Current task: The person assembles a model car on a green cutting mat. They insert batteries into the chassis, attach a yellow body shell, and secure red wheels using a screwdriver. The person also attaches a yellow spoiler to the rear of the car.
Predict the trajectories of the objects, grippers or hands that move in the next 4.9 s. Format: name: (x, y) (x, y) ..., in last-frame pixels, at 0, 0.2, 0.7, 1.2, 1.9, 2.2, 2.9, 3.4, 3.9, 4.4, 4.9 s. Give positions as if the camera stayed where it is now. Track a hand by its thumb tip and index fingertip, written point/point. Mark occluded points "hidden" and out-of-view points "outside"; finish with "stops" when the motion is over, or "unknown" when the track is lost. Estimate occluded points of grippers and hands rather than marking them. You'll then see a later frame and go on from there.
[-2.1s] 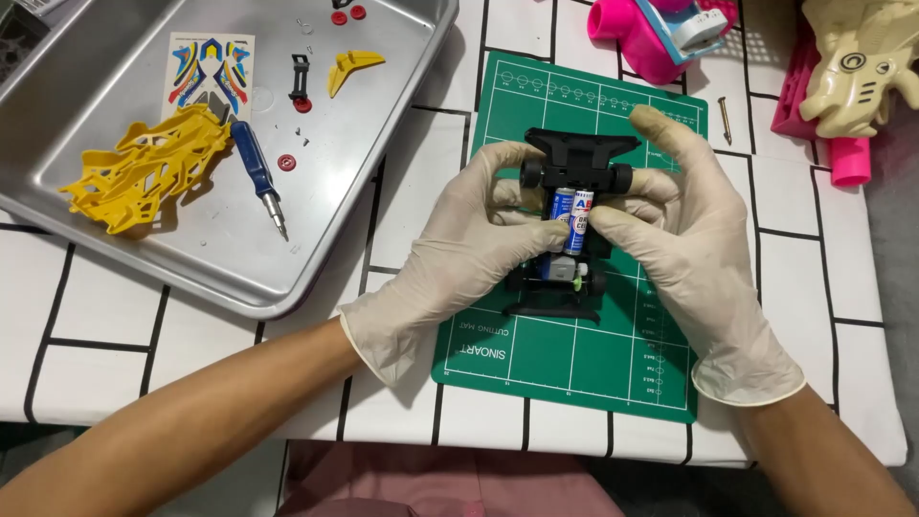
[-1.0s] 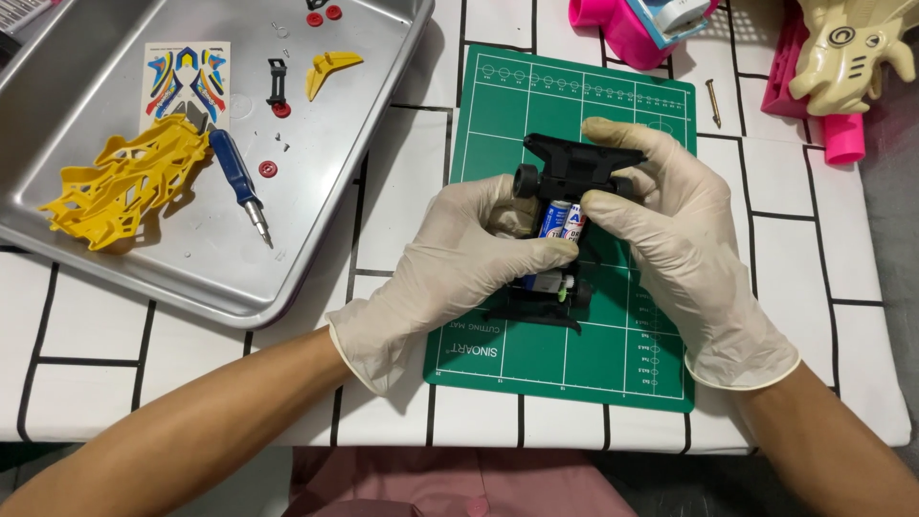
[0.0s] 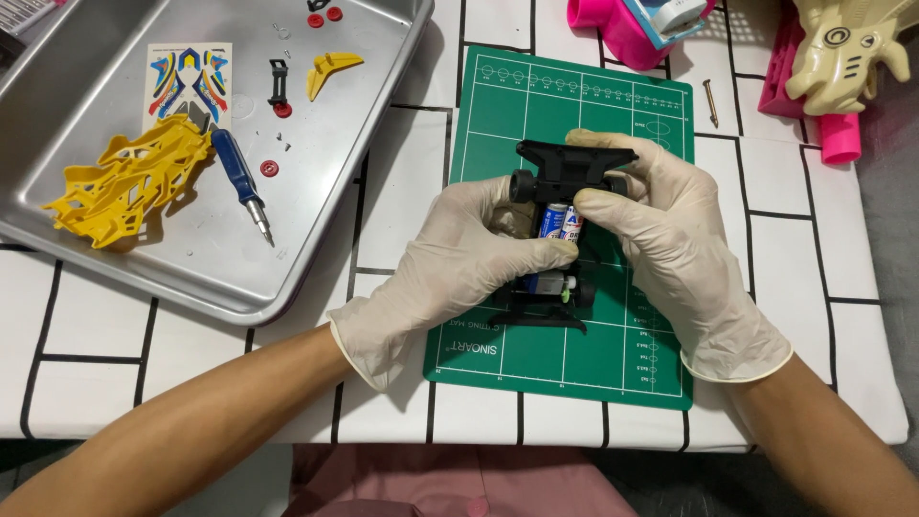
right hand: (578, 198)/(577, 139) (578, 198)/(576, 140) (575, 200)/(575, 142) (575, 199)/(572, 146) (578, 197)/(571, 142) (575, 201)/(576, 151) (585, 198)/(587, 168) (581, 203)/(577, 164) (582, 202)/(579, 168) (579, 200)/(576, 166) (584, 199)/(584, 156)

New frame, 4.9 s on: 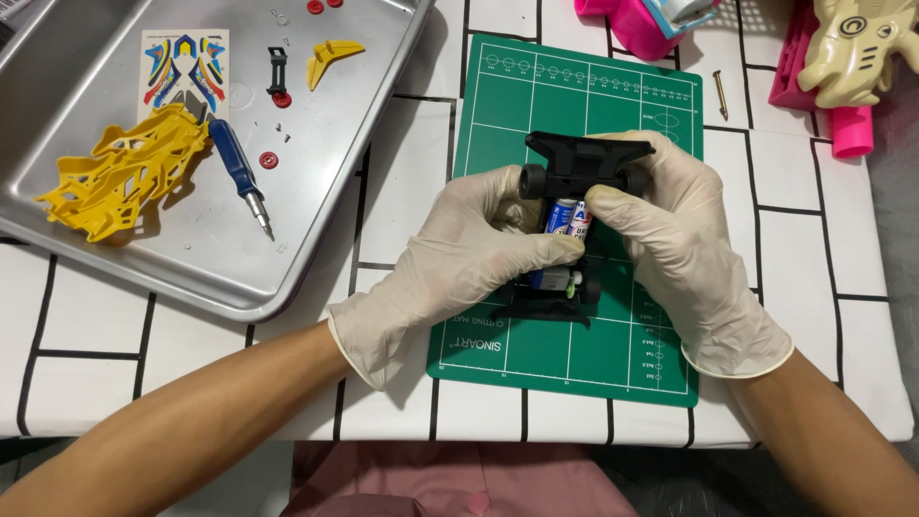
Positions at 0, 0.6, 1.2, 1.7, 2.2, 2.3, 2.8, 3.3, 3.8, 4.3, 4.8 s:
black model car chassis: (567, 223) (565, 216) (552, 188) (551, 192) (551, 191) (554, 191) (562, 201) (560, 209) (563, 208) (569, 173) (572, 163)
pair of blue and white AA batteries: (567, 218) (564, 211) (553, 186) (555, 192) (556, 194) (559, 194) (565, 207) (561, 215) (566, 210) (560, 227) (558, 219)
left hand: (583, 250)/(575, 211) (577, 241)/(563, 214) (533, 175)/(552, 171) (538, 180)/(557, 165) (539, 180)/(545, 156) (541, 182)/(533, 140) (547, 195)/(562, 158) (571, 260)/(553, 185) (567, 249)/(561, 170) (574, 240)/(573, 198) (572, 225)/(578, 180)
right hand: (592, 194)/(592, 151) (630, 167)/(577, 128) (600, 185)/(637, 141) (555, 208)/(591, 152) (588, 201)/(623, 132) (635, 175)/(694, 78) (601, 184)/(585, 158) (596, 191)/(583, 169) (603, 186)/(590, 162) (598, 188)/(586, 162) (596, 192)/(582, 167)

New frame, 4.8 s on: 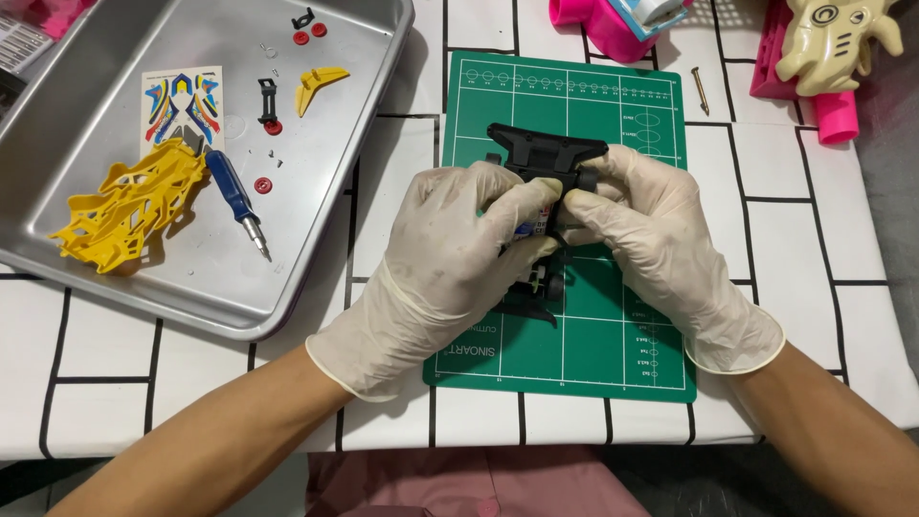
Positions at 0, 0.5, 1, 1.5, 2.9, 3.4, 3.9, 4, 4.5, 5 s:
black model car chassis: (547, 169) (547, 173) (552, 209) (559, 208) (550, 217) (541, 222) (543, 230) stops
pair of blue and white AA batteries: (531, 225) (534, 249) (452, 155) (192, 84) (202, 23) stops
black plastic battery clip: (267, 101) (267, 101) (267, 101) (267, 101) hidden (495, 199) (540, 231) (543, 234) (546, 229) (544, 225)
left hand: (551, 229)/(548, 186) (544, 217)/(541, 208) (452, 130)/(443, 87) (164, 13)/outside (251, 98)/(260, 85) (502, 225)/(507, 186) (544, 237)/(551, 214) (546, 235)/(549, 214) (529, 225)/(536, 203) (524, 229)/(525, 201)
right hand: (571, 196)/(558, 172) (573, 194)/(561, 167) (587, 175)/(583, 158) (593, 168)/(592, 154) (583, 181)/(567, 166) (576, 184)/(555, 167) (569, 191)/(547, 174) (570, 192)/(546, 173) (574, 187)/(549, 174) (575, 186)/(554, 170)

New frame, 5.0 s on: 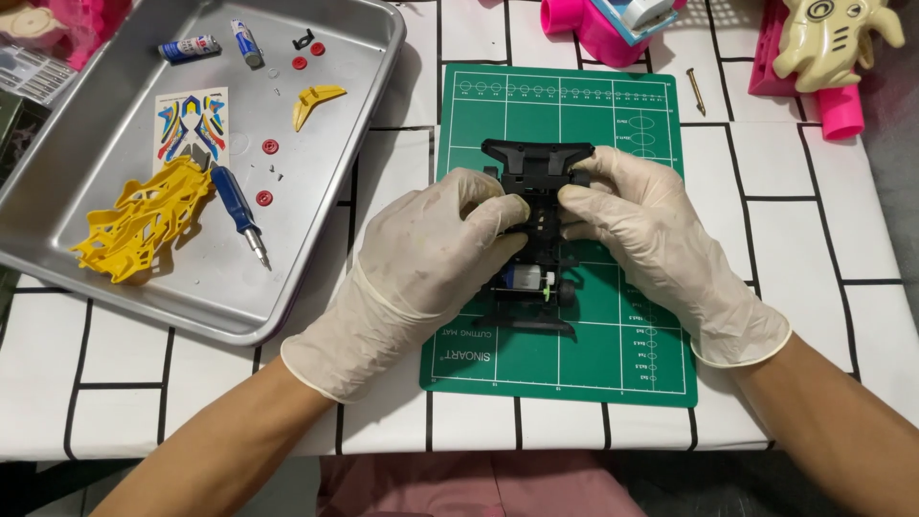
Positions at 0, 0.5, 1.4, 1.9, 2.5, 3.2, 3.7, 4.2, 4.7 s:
left hand: (514, 233)/(511, 206) (514, 237)/(512, 215) (514, 230)/(479, 177) (512, 226)/(486, 168) (506, 221)/(494, 163) (500, 217)/(483, 149) (500, 224)/(478, 132) (493, 231)/(475, 130) (503, 248)/(500, 154)
right hand: (563, 190)/(544, 174) (567, 188)/(553, 178) (543, 227)/(542, 168) (547, 232)/(543, 169) (557, 205)/(547, 174) (540, 229)/(540, 170) (539, 231)/(537, 151) (549, 220)/(560, 123) (549, 222)/(559, 126)

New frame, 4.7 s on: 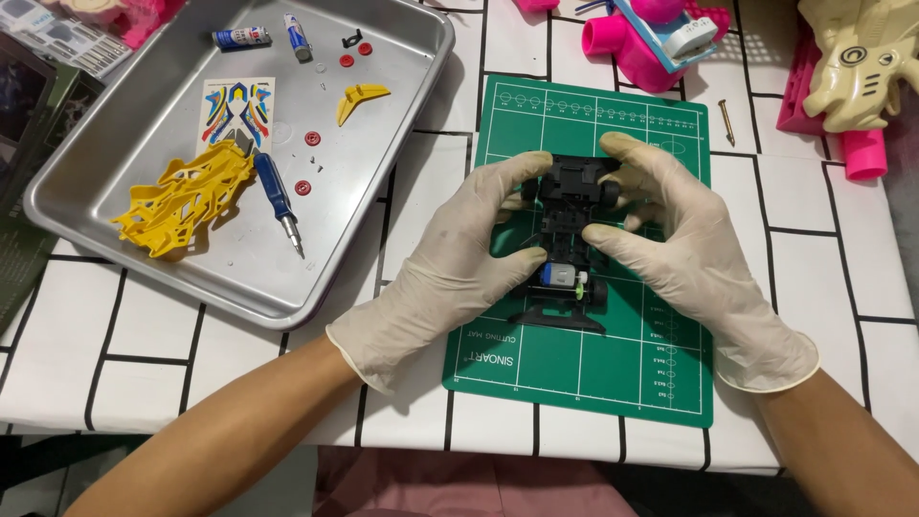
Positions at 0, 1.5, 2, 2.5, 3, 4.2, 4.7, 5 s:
black model car chassis: (566, 238) (563, 236) (563, 236) (563, 236) (563, 236) (563, 236) (563, 236) (556, 287)
yellow car body shell: (185, 198) (213, 130) (540, 227) (565, 227) (564, 215) (570, 221) (562, 216) (561, 218)
left hand: (538, 255)/(548, 163) (251, 114)/(197, 48) (518, 196)/(537, 111) (536, 194)/(558, 125) (530, 178)/(540, 120) (558, 296)/(559, 184) (536, 313)/(542, 173) (531, 308)/(564, 196)
right hand: (589, 233)/(604, 141) (588, 228)/(590, 167) (617, 216)/(615, 169) (588, 316)/(586, 198) (584, 294)/(590, 200) (605, 282)/(601, 179) (594, 280)/(585, 197) (587, 282)/(577, 201)

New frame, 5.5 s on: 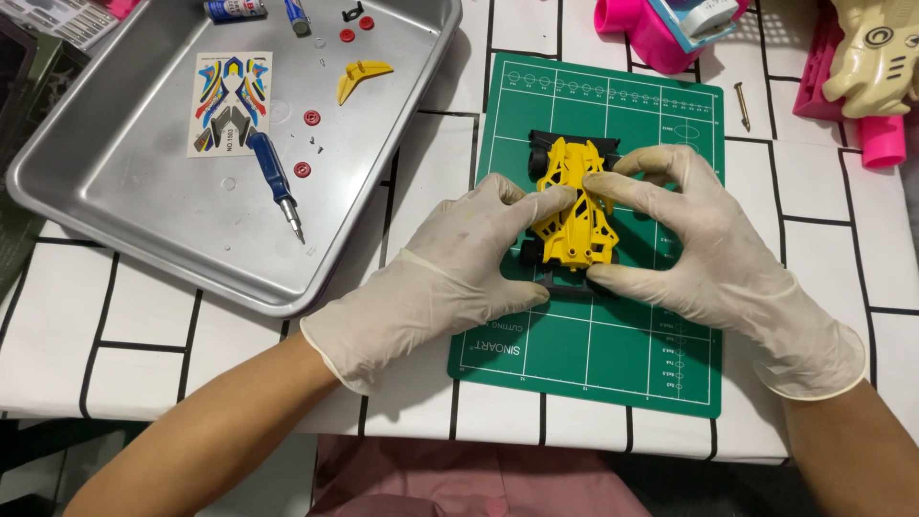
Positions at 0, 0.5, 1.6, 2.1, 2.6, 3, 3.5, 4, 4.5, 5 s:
black model car chassis: (563, 279) (534, 274) (535, 283) (545, 186) (542, 213) (543, 185) (547, 190) (550, 205) (548, 213) (541, 205)
yellow car body shell: (576, 208) (579, 231) (580, 242) (579, 242) (576, 239) (577, 236) (579, 245) (588, 257) (587, 265) (576, 260)
left hand: (540, 295)/(571, 194) (543, 320)/(569, 217) (539, 335)/(568, 229) (538, 334)/(570, 225) (576, 291)/(551, 191) (579, 276)/(527, 130) (595, 264)/(585, 196) (599, 276)/(589, 201) (604, 290)/(579, 225) (599, 273)/(582, 207)
right hand: (592, 276)/(589, 180) (569, 302)/(575, 160) (582, 314)/(570, 163) (578, 310)/(571, 163) (577, 314)/(572, 160) (569, 311)/(588, 148) (552, 309)/(626, 191) (560, 346)/(628, 180) (557, 332)/(679, 239) (573, 369)/(612, 171)

